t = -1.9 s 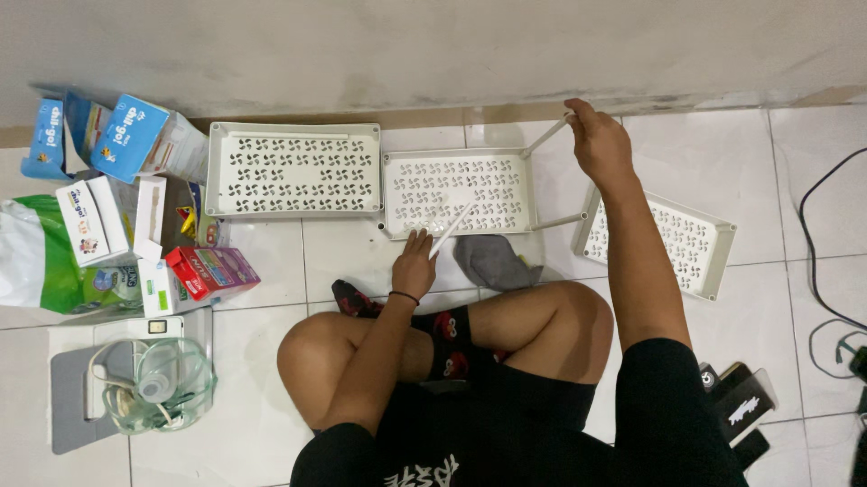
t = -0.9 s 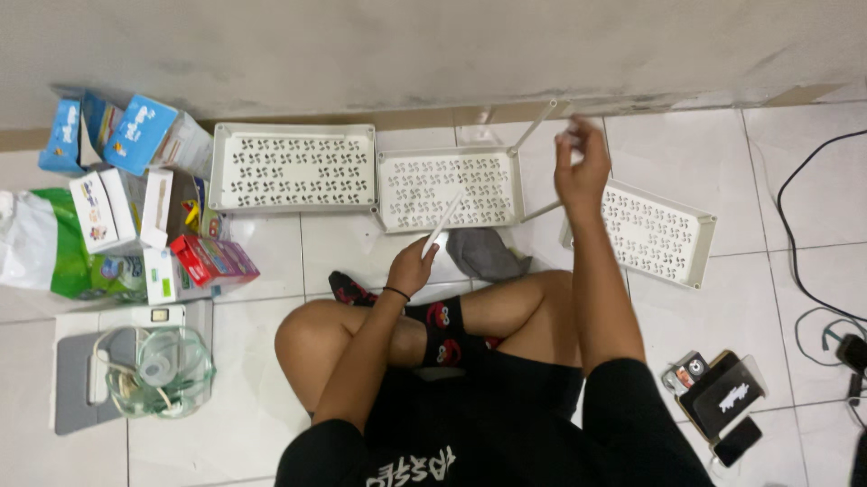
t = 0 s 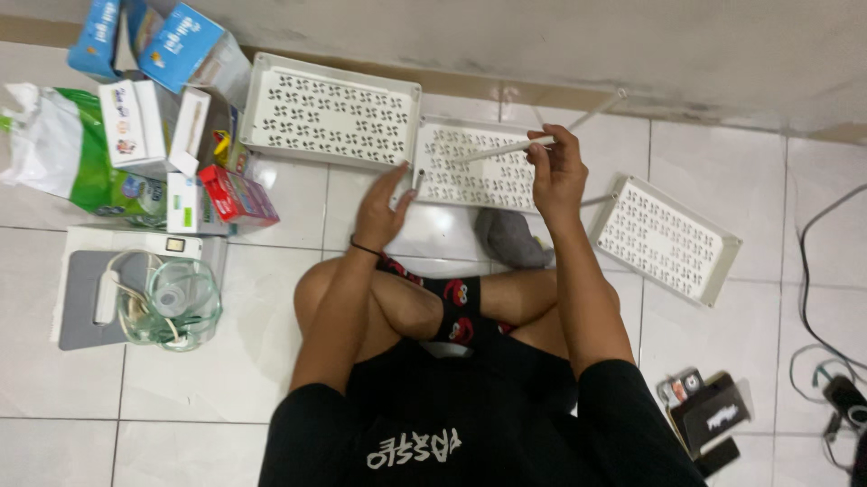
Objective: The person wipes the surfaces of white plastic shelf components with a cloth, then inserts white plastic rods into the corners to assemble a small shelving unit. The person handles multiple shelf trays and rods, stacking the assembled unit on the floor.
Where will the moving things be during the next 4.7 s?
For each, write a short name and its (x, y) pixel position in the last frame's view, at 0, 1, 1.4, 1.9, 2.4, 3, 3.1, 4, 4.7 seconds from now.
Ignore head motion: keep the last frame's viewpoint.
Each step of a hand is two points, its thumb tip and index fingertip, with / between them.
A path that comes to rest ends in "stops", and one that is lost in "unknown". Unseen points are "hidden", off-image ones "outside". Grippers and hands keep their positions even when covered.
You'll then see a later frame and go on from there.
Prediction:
white plastic rod: (508, 149) (442, 90) (435, 93) (439, 89) (441, 112) stops
white plastic rod: (417, 185) (438, 198) (439, 197) (437, 195) (442, 199) hidden hidden (440, 207) (440, 207)
left hand: (413, 191)/(404, 164) (441, 202)/(439, 190) (441, 201)/(440, 189) (441, 203)/(439, 191) (444, 208)/(440, 198) (456, 128)/(451, 132) (453, 129)/(451, 131) (447, 232)/(448, 200) (446, 213)/(450, 185)
right hand: (536, 145)/(546, 128) (446, 93)/(455, 79) (443, 96)/(447, 86) (442, 89)/(446, 85) (449, 91)/(449, 69) (391, 71)/(400, 60) (393, 60)/(395, 28) (499, 166)/(494, 150) (383, 193)/(379, 138)

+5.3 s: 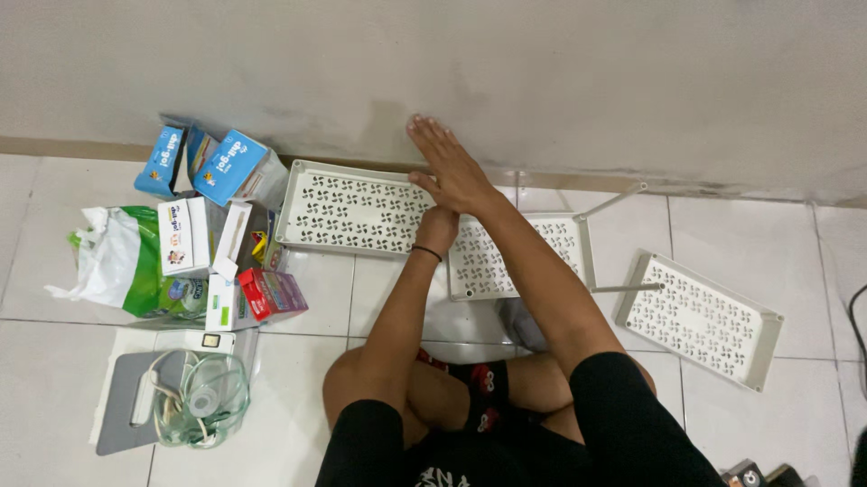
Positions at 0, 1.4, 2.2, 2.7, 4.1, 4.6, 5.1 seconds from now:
white perforated shelf tray: (700, 321) (700, 321) (700, 321) (700, 321) (689, 323) (832, 380) (765, 359)
white plastic rod: (611, 202) (611, 202) (611, 202) (622, 204) (631, 241) stops
left hand: (458, 208)/(455, 210) (618, 292)/(616, 285) (591, 296)/(612, 265) (611, 216)/(608, 213) (486, 356)/(486, 337) (511, 365)/(513, 344) (526, 373)/(526, 340)
right hand: (402, 176)/(404, 121) (617, 236)/(645, 210) (701, 148)/(706, 136) (621, 153)/(636, 126) (667, 357)/(665, 350) outside/(853, 416) (812, 401)/(784, 369)

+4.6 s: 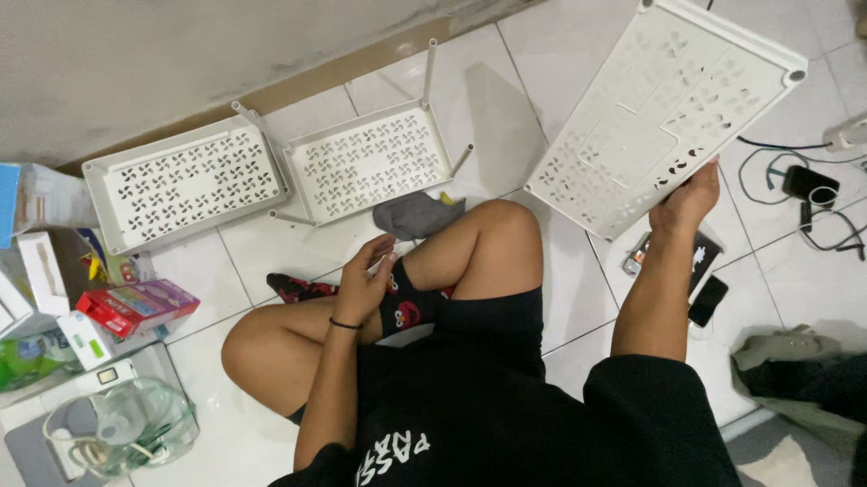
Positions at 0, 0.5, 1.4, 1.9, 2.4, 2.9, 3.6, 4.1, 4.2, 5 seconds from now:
white perforated shelf tray: (368, 162) (368, 162) (368, 162) (368, 162) (368, 162) (368, 162) (368, 162) (368, 162) (368, 162) (377, 193)
white perforated shelf tray: (664, 119) (579, 125) (368, 87) (340, 107) (355, 103) (356, 100) (354, 111) (348, 113) stops
white plastic rod: (291, 218) (291, 218) (267, 210) (288, 208) (293, 202) hidden hidden hidden hidden hidden
left hand: (391, 256)/(388, 237) (387, 255)/(376, 225) (256, 226)/(235, 205) (285, 203)/(272, 189) (288, 199)/(277, 190) (289, 202)/(278, 192) (274, 207)/(261, 190) (257, 204)/(257, 191) stops
right hand: (712, 156)/(695, 144) (636, 145)/(609, 129) (392, 166)/(396, 159) (334, 185)/(336, 181) (339, 179)/(339, 174) (342, 179)/(341, 173) (479, 143)/(488, 122) (469, 136)/(468, 123) stops

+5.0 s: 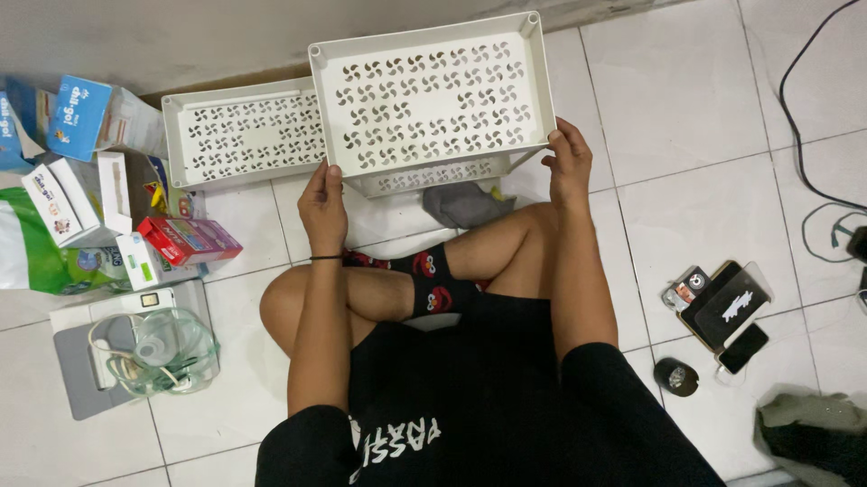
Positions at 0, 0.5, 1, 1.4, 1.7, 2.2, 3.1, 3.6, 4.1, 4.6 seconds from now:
white perforated shelf tray: (436, 176) (429, 183) (399, 177) (373, 172) (356, 168) (351, 195) (332, 151) (365, 146) stops
white perforated shelf tray: (433, 96) (436, 105) (444, 137) (465, 134) (454, 70) (479, 86) (433, 83) (451, 89) (445, 83) (433, 89)
left hand: (335, 169)/(331, 159) (324, 162)/(327, 151) (318, 163)/(321, 150) (353, 117)/(349, 99) (353, 128)/(346, 110) (401, 163)/(395, 149) (466, 209)/(465, 202) (467, 214)/(468, 205) (467, 211)/(466, 206) (462, 214)/(462, 209)
right hand: (554, 132)/(551, 120) (550, 154)/(548, 132) (574, 139)/(570, 103) (448, 209)/(456, 186) (488, 143)/(476, 114) (411, 170)/(386, 151) (436, 155)/(432, 129) (398, 202)/(398, 135) (433, 174)/(434, 99) (519, 70)/(555, 5)

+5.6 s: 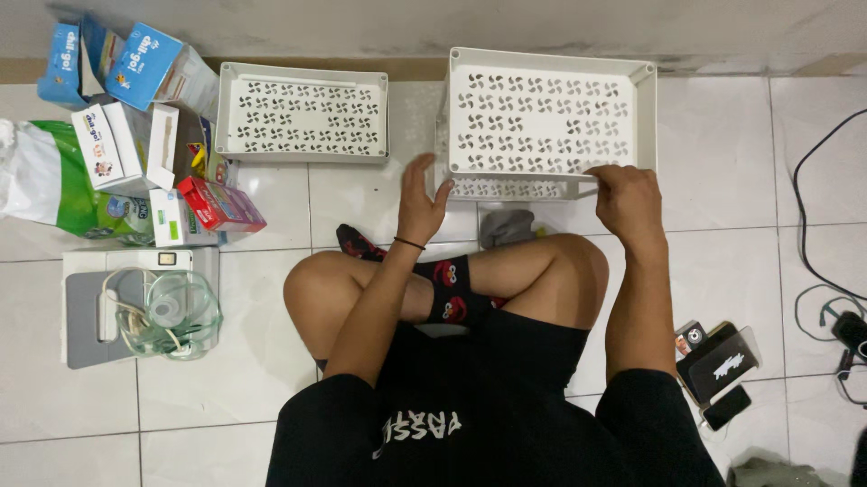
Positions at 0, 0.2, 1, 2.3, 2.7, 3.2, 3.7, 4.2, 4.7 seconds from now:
white perforated shelf tray: (512, 187) (511, 194) hidden (467, 215) (468, 213) (469, 211) (466, 221) (429, 162) (431, 137)
white perforated shelf tray: (551, 115) (563, 126) (568, 128) (546, 119) (547, 123) (554, 118) (530, 125) (487, 121) (498, 112)
left hand: (448, 183)/(431, 161) (463, 198)/(463, 183) (478, 214)/(479, 201) (435, 168)/(436, 152) (443, 170)/(433, 142) (441, 174)/(435, 170) (432, 187)/(427, 169) (451, 242)/(435, 207) (476, 189)/(481, 170)
right hand: (602, 176)/(590, 171) (554, 175)/(554, 146) (425, 186)/(442, 117) (399, 155)/(410, 92) (378, 157)/(394, 92) (392, 145)/(410, 75) (533, 191)/(605, 146) (560, 188)/(566, 152) (498, 234)/(506, 214)

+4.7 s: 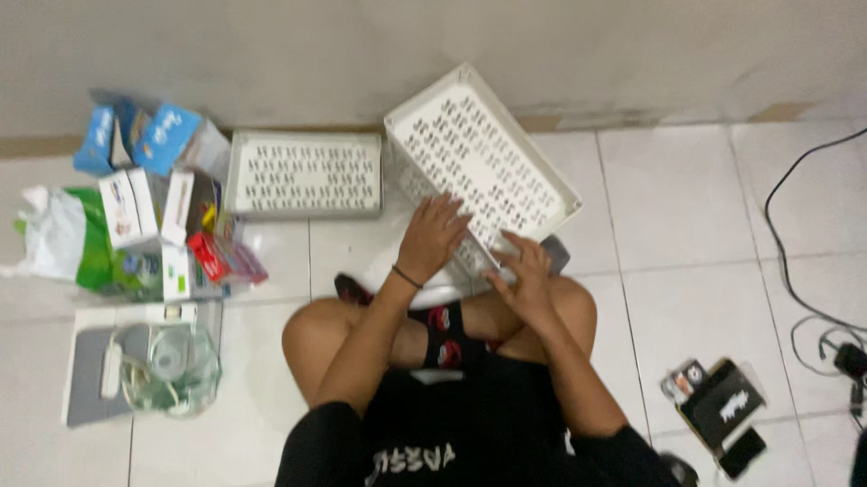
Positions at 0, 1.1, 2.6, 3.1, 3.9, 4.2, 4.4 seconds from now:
white perforated shelf tray: (423, 189) (481, 212) (469, 209) (469, 209) (474, 207) (503, 198) (526, 195)
white perforated shelf tray: (482, 165) (495, 145) (503, 139) (503, 139) (505, 138) (540, 130) (576, 129)
white perforated shelf tray: (305, 173) (305, 173) (289, 207) (332, 275) (339, 300) (338, 302) (367, 283)
white plastic rod: hidden hidden (402, 136) (402, 136) (433, 132) (444, 130) (474, 124)
white plastic rod: hidden (560, 208) (555, 201) (555, 201) (572, 190) hidden hidden
left hand: (465, 233)/(468, 216) (430, 200)/(433, 192) (317, 261)/(320, 261) (361, 328)/(363, 319) (249, 345)/(253, 333) (247, 342)/(251, 331) (277, 316)/(281, 306)
right hand: (489, 275)/(495, 255) (573, 194)/(581, 172) (513, 253)/(512, 245) (429, 294)/(431, 264) (500, 202)/(506, 175) (550, 180)/(543, 173) (586, 180)/(580, 175)

